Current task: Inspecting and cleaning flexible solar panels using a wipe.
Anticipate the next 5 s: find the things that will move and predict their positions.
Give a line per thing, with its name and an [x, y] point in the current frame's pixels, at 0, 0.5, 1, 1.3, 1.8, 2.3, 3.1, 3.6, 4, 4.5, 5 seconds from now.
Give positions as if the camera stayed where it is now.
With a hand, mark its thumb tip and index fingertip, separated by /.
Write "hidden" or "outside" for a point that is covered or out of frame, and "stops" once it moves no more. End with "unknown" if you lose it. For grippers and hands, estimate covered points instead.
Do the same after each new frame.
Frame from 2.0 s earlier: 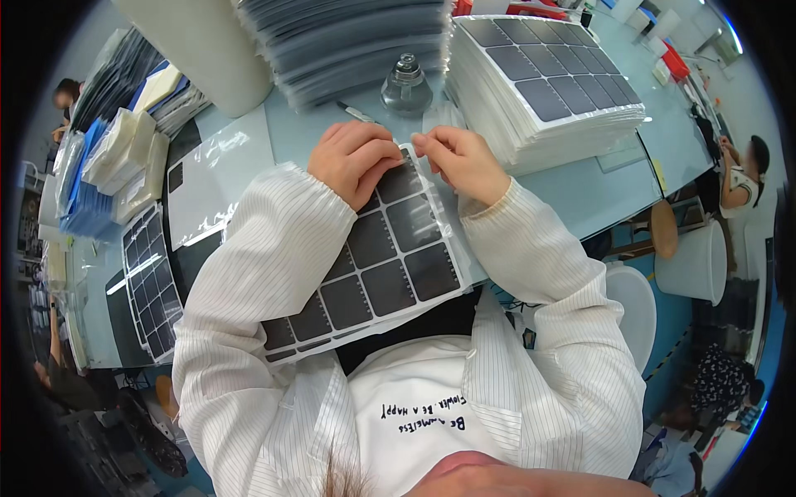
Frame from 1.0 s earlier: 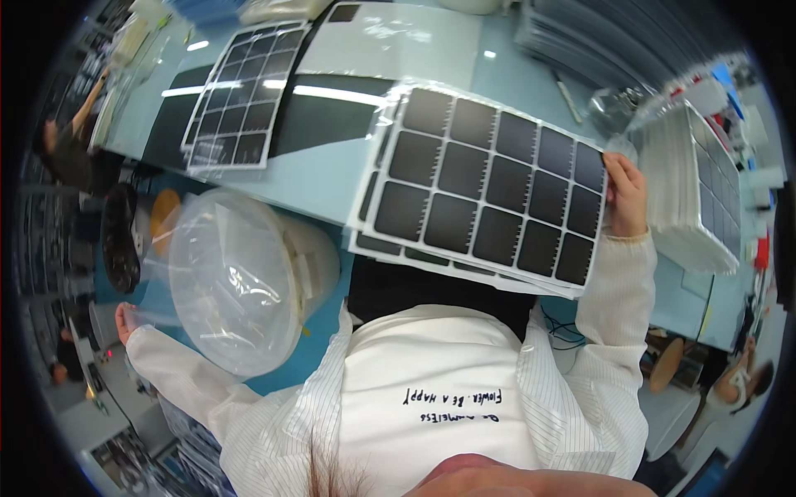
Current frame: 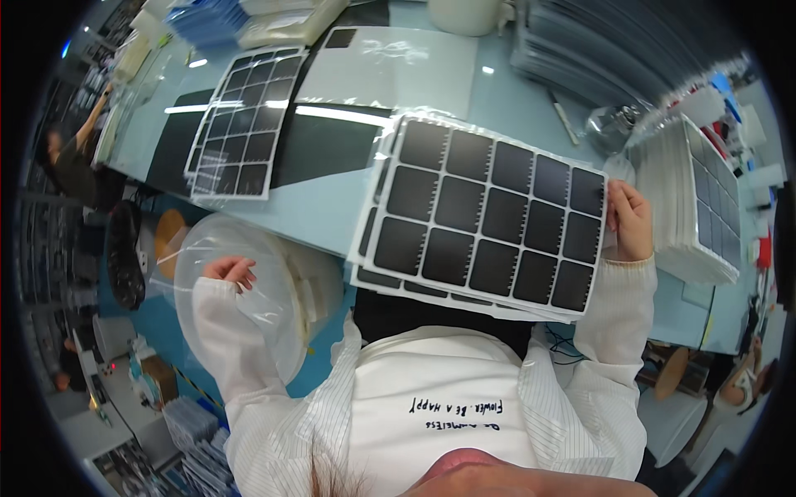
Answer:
solar panel sheet with black squares: [491, 216] [477, 215] [490, 217] [497, 227] [488, 239] [454, 243] [455, 240] [462, 238] stops
white cleaning wipe: [618, 169] [618, 169] [618, 169] [618, 169] [618, 169] [618, 169] [625, 184] [622, 203] [624, 208] [627, 195] [631, 199]
left hand: [244, 260]/[250, 264] [364, 175]/[346, 193] [354, 184]/[337, 205] [345, 193]/[330, 214] [323, 199]/[307, 217] [344, 195]/[328, 211] [346, 188]/[330, 204] [351, 189]/[347, 205] stops
right hand: [615, 184]/[604, 187] [582, 247]/[581, 255] [595, 245]/[595, 260] [609, 264]/[610, 280] [608, 273]/[608, 287] [597, 263]/[596, 270] [641, 185]/[637, 178] [635, 190]/[630, 182] [642, 184]/[641, 180] [644, 178]/[647, 176] [640, 179]/[645, 173]

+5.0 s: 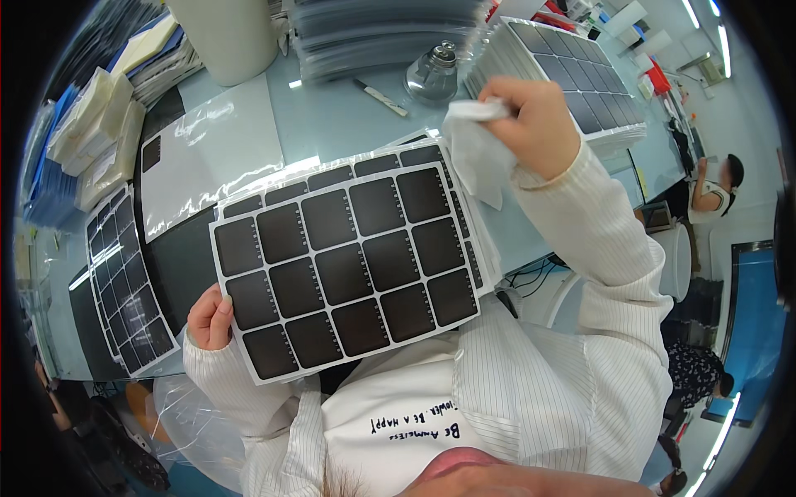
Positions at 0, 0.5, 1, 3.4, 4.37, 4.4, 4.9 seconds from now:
white cleaning wipe: [479, 149] [469, 73] [464, 52] [521, 161] [521, 189] [519, 190] [509, 220]
left hand: [224, 299]/[230, 314] [227, 302]/[230, 319] [223, 303]/[227, 320] [207, 306]/[219, 301] [203, 305]/[236, 328] [202, 303]/[235, 326] [185, 291]/[222, 312]
right hand: [481, 116]/[484, 107] [544, 35]/[501, 12] [473, 69]/[470, 62] [536, 183]/[522, 169] [538, 201]/[515, 174] [538, 201]/[514, 174] [534, 226]/[507, 207]

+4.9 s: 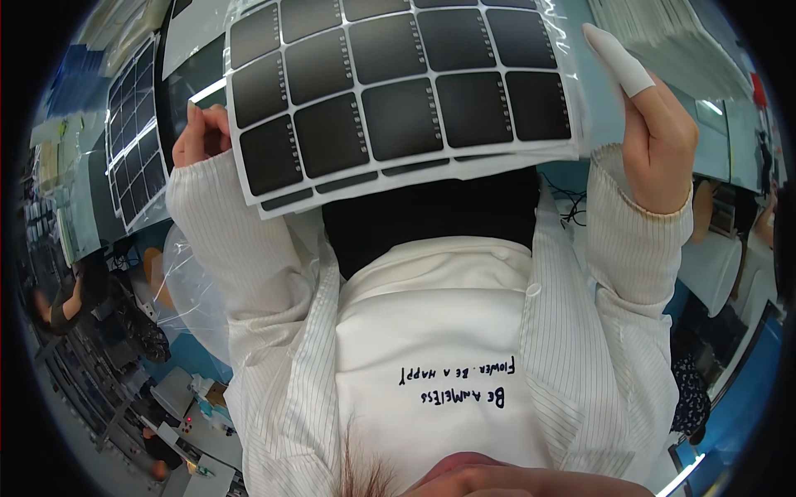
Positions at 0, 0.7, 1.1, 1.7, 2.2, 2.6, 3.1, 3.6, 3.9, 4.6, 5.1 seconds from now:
solar panel sheet with black squares: [388, 52] [388, 52] [391, 51] [398, 56] [372, 85] [353, 94] [365, 80] [375, 64] [387, 57] outside outside
white cleaning wipe: [619, 62] outside outside stops
left hand: [186, 110]/[226, 136] [201, 116]/[225, 132] [226, 127]/[222, 141] [240, 114]/[227, 133] [206, 170]/[200, 187] [183, 191]/[186, 206] [183, 182]/[184, 202] [181, 160]/[182, 184] [196, 123]/[194, 152] [176, 119]/[170, 134] [163, 93]/[153, 103]
right hand: [641, 96]/[614, 55] outside [580, 29]/[574, 18] [556, 46]/[557, 59] [579, 67]/[581, 87] [580, 65]/[581, 91] [598, 43]/[599, 71] [613, 32]/[612, 57] [617, 31]/[621, 50] [654, 26]/[651, 45] [677, 22]/[662, 16]

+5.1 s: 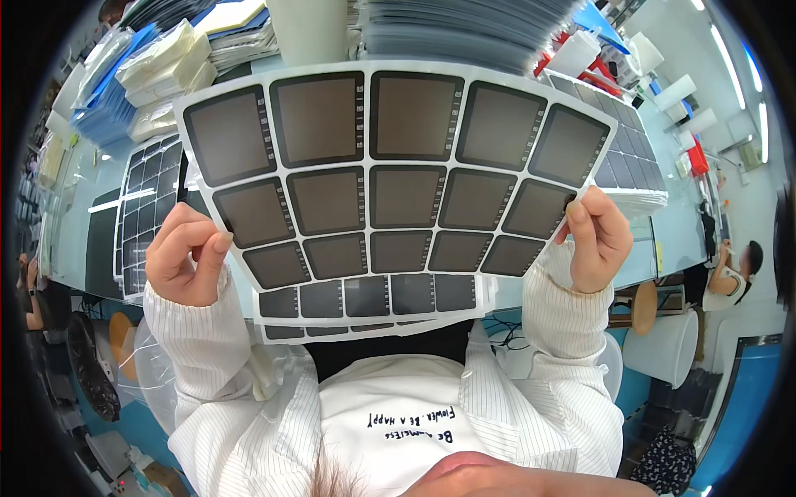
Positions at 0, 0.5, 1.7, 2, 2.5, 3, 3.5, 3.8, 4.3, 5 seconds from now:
solar panel sheet with black squares: [405, 196] [440, 157] [607, 136] [592, 134] [610, 137] stops
solar panel sheet with black squares: [367, 293] [367, 293] [367, 293] [367, 293] [367, 293] [367, 293] [367, 293] [367, 293] [367, 293] [376, 247]
clear protective film: [367, 293] [367, 293] [367, 293] [367, 293] [367, 293] [367, 293] [367, 293] [367, 293] [397, 237] [259, 315]
left hand: [229, 235]/[219, 238] [238, 204]/[226, 207] [575, 120]/[554, 129] [499, 145]/[478, 149] [418, 194]/[418, 166] [418, 200]/[419, 166] [415, 201]/[419, 166] [418, 201]/[424, 161] [426, 196]/[438, 188] [176, 347]/[184, 349]
right hand: [576, 206]/[566, 203] [621, 191]/[612, 192] [660, 132]/[655, 133] [657, 130]/[652, 131] [704, 160]/[697, 157] [474, 195]/[473, 166] [472, 186]/[473, 162] [470, 180]/[470, 168] [476, 157]/[473, 162] [467, 166]/[466, 179]

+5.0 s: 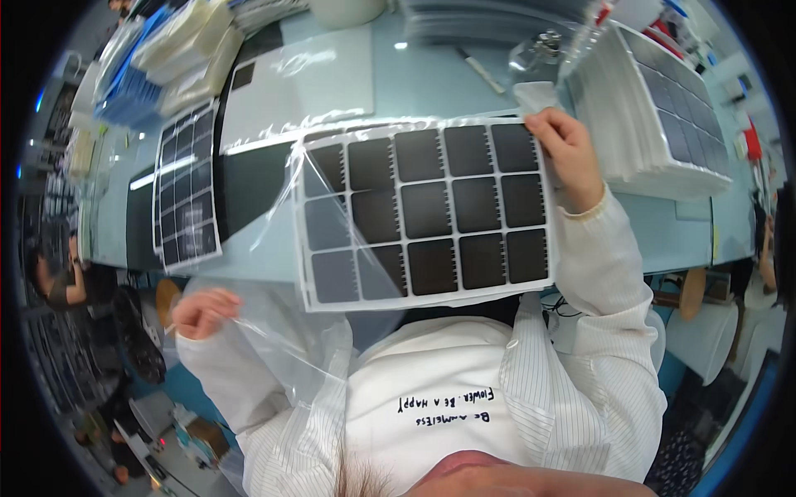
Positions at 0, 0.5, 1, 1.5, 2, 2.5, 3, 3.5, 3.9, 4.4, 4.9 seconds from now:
solar panel sheet with black squares: [425, 209] [445, 202] [446, 202] [439, 209] [427, 219] [423, 215] [445, 195] [443, 182] [446, 183] [428, 199] [420, 213]
clear protective film: [305, 273] [216, 328] [234, 328] [229, 351] stops
left hand: [215, 311]/[224, 312] [144, 363]/[161, 373] [199, 320]/[195, 321] [282, 230]/[276, 237] [298, 211]/[290, 228] [290, 212]/[284, 229] [323, 199]/[333, 199] [330, 175]/[338, 183] [340, 181]/[348, 187] [303, 204]/[301, 222] [285, 210]/[282, 236]
right hand: [529, 121]/[528, 134] [539, 119]/[540, 133] [545, 114]/[539, 127] [555, 171]/[550, 175] [548, 188]/[548, 194] [545, 195]/[549, 207] [564, 180]/[572, 192] [565, 157]/[571, 168] [562, 161]/[566, 172] [543, 186]/[549, 202] [552, 191]/[560, 210]

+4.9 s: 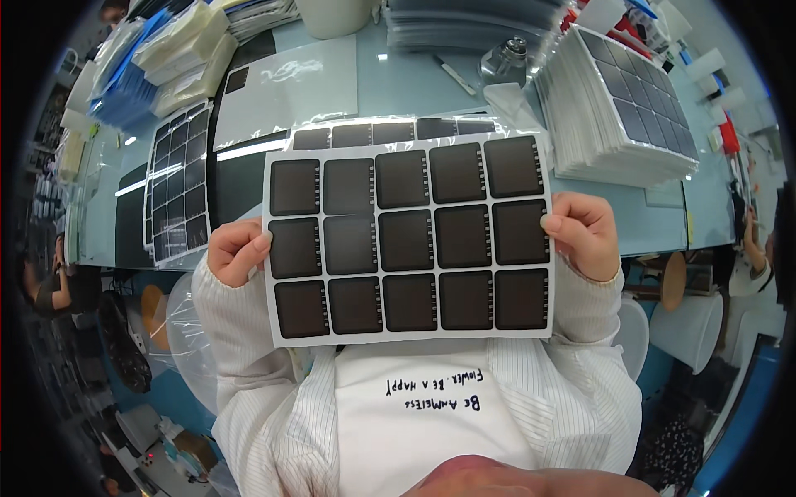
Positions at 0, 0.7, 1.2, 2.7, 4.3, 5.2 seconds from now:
solar panel sheet with black squares: [405, 239] [397, 229] [386, 227] [395, 197] [409, 133] [464, 112]
left hand: [262, 237]/[259, 263] [266, 231]/[260, 254] [259, 236]/[249, 259] [250, 192]/[250, 214] [208, 183]/[217, 191] [229, 152]/[233, 141]
right hand: [549, 218]/[557, 238] [557, 211]/[566, 229] [546, 205]/[557, 224] [561, 162]/[564, 183] [578, 155]/[577, 161] [636, 150]/[630, 144]

